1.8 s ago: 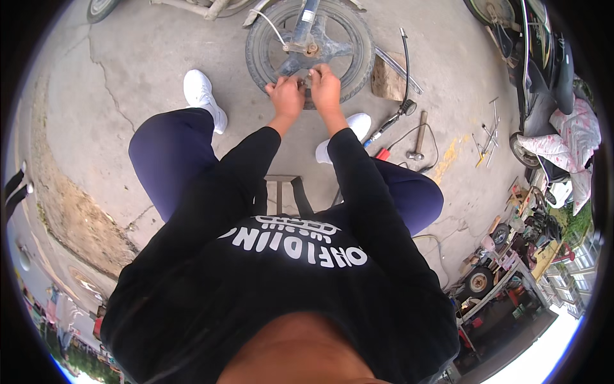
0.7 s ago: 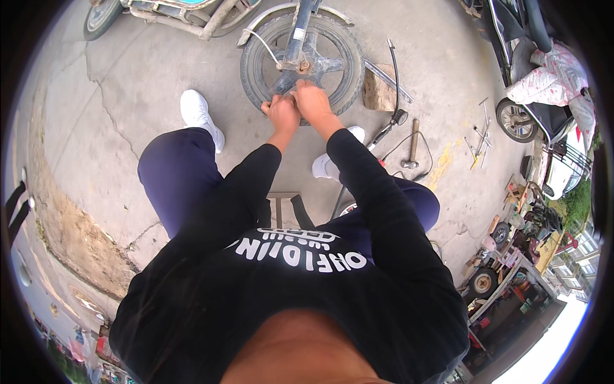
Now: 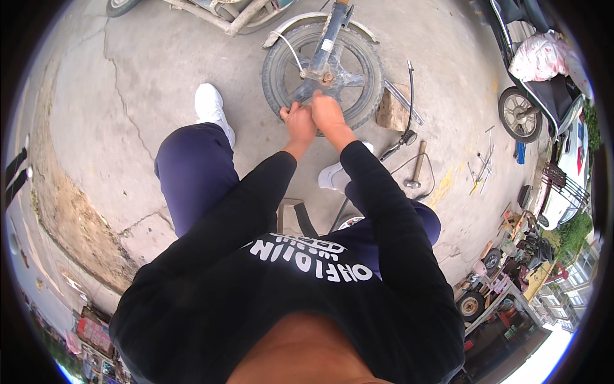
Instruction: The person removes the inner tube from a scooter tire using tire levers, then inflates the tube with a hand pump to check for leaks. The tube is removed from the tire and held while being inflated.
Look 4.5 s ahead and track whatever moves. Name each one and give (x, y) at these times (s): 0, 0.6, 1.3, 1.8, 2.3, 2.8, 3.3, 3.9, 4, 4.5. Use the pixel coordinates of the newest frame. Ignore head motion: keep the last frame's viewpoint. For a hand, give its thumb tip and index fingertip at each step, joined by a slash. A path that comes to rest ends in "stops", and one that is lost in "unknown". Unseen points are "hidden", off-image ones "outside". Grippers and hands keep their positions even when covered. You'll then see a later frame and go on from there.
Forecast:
left hand: (314, 108)/(312, 116) (315, 108)/(314, 115) (309, 107)/(308, 109) (306, 108)/(307, 107) (309, 104)/(307, 105) stops
right hand: (313, 105)/(319, 100) (314, 103)/(318, 98) (314, 106)/(318, 103) (307, 98)/(319, 103) (313, 103)/(316, 101) (308, 109)/(306, 101) (307, 100)/(313, 96) (307, 99)/(315, 98) (308, 100)/(312, 96) (307, 93)/(319, 96)

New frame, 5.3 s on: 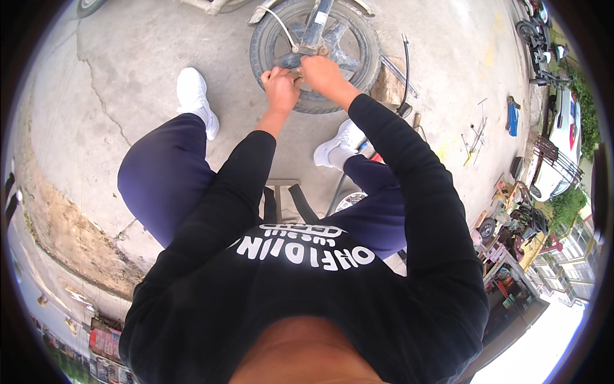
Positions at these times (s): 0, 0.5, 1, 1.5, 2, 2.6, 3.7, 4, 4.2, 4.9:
small metal valve key: (299, 73) (302, 74) (304, 75) (301, 75) (303, 74) (303, 73) (293, 118) (458, 114) (423, 118) (359, 130)
left hand: (297, 80)/(297, 79) (300, 80)/(298, 80) (301, 81)/(299, 79) (300, 80)/(299, 77) (302, 80)/(300, 78) (300, 81)/(300, 78) (312, 141)/(309, 129) (347, 116)/(340, 98) (311, 116)/(302, 108) (244, 140)/(241, 143)
right hand: (299, 72)/(308, 69) (301, 79)/(300, 74) (306, 74)/(313, 72) (307, 74)/(310, 69) (306, 75)/(312, 69) (308, 74)/(311, 70) (300, 116)/(297, 110) (465, 116)/(463, 122) (482, 174)/(482, 174) (360, 130)/(357, 128)

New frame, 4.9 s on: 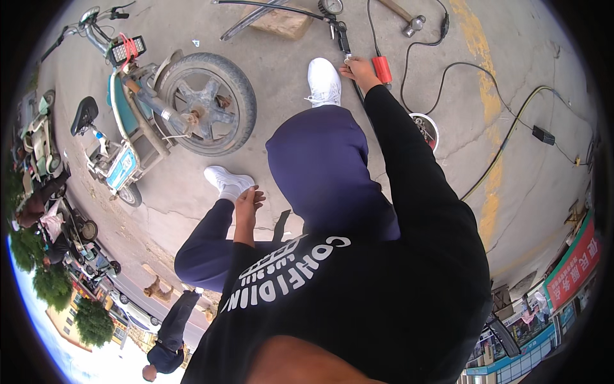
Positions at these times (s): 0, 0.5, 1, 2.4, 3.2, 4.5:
small metal valve key: (346, 61) (312, 48) (306, 52) stops
left hand: (252, 186)/(259, 185) (255, 177)/(262, 176) (221, 141)/(235, 130) (227, 133)/(236, 127) (223, 135)/(236, 124) (231, 134)/(240, 126)
right hand: (347, 60)/(343, 61) (318, 45)/(314, 42) (313, 44)/(313, 42) (247, 98)/(255, 87) (249, 103)/(259, 89) (252, 109)/(256, 103)

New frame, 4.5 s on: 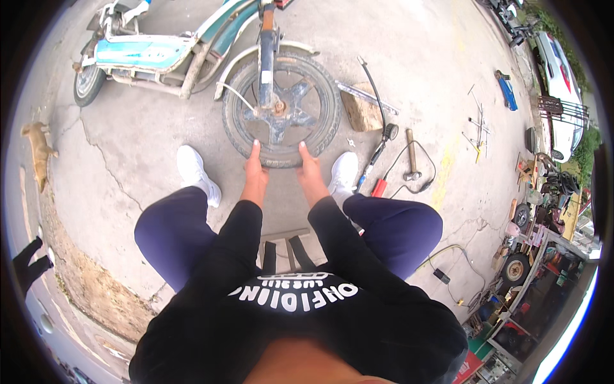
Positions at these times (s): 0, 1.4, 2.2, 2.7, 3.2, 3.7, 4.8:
flat steel tire lever: (368, 97) (368, 97) (368, 97) (368, 97) (371, 95) (362, 92) (337, 130)
slim steel tire lever: (365, 99) (365, 99) (365, 99) (365, 99) (366, 97) (360, 94) (323, 126)
left hand: (256, 142)/(259, 141) (247, 140)/(260, 139) (239, 146)/(253, 145) (230, 131)/(241, 131) (223, 140)/(237, 141) (227, 145)/(242, 141) (292, 182)/(297, 187)
right hand: (300, 145)/(299, 141) (309, 147)/(305, 142) (340, 114)/(337, 114) (329, 111)/(327, 114) (375, 101)/(377, 100) (379, 109)/(381, 105) (326, 147)/(333, 147)

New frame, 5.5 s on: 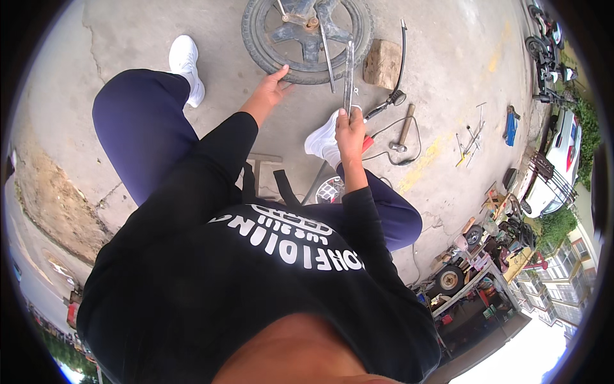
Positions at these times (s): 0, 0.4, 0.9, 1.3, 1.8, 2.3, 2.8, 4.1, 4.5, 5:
flat steel tire lever: (348, 84) (300, 107) (300, 113) (290, 111) (286, 114) (283, 127) (334, 115) (292, 87) (316, 43) (285, 10)
left hand: (287, 65)/(285, 64) (271, 51)/(272, 52) (277, 56)/(275, 54) (283, 66)/(279, 60) (283, 69)/(283, 62) (283, 69)/(284, 64) (285, 67)/(285, 64) (290, 73)/(292, 64) (293, 79)/(294, 67) (288, 66)/(288, 65)
right hand: (343, 109)/(343, 113) (305, 133)/(298, 138) (298, 141)/(296, 142) (293, 134)/(289, 139) (292, 125)/(286, 128) (300, 131)/(289, 133) (307, 100)/(308, 95) (314, 76)/(313, 87) (333, 15)/(335, 33) (281, 4)/outside

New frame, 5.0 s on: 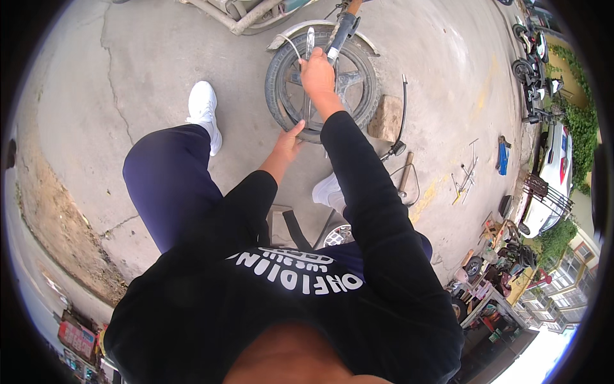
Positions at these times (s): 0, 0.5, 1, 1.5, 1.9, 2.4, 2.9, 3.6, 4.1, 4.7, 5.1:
flat steel tire lever: (309, 72) (297, 83) (303, 75) (303, 87) stops
slim steel tire lever: (333, 110) (333, 110) (333, 110) (324, 105) (344, 116) (330, 166) (322, 163) (349, 96) (339, 135) (341, 168) (360, 150)
left hand: (303, 122)/(301, 120) (309, 134)/(313, 130) (288, 115)/(294, 116) (273, 99)/(274, 106) (297, 117)/(296, 119) (315, 133)/(309, 127) (312, 132)/(307, 127) (314, 134)/(309, 125) (301, 126)/(297, 121) (314, 130)/(305, 124) (315, 133)/(306, 124)
right hand: (301, 62)/(316, 58) (285, 84)/(287, 79) (286, 91)/(284, 89) (314, 118)/(324, 121) (338, 137)/(339, 142) (338, 195)/(339, 182) (326, 187)/(324, 179) (373, 68)/(369, 76) (379, 143)/(373, 145) (367, 202)/(359, 193) (377, 148)/(369, 153)

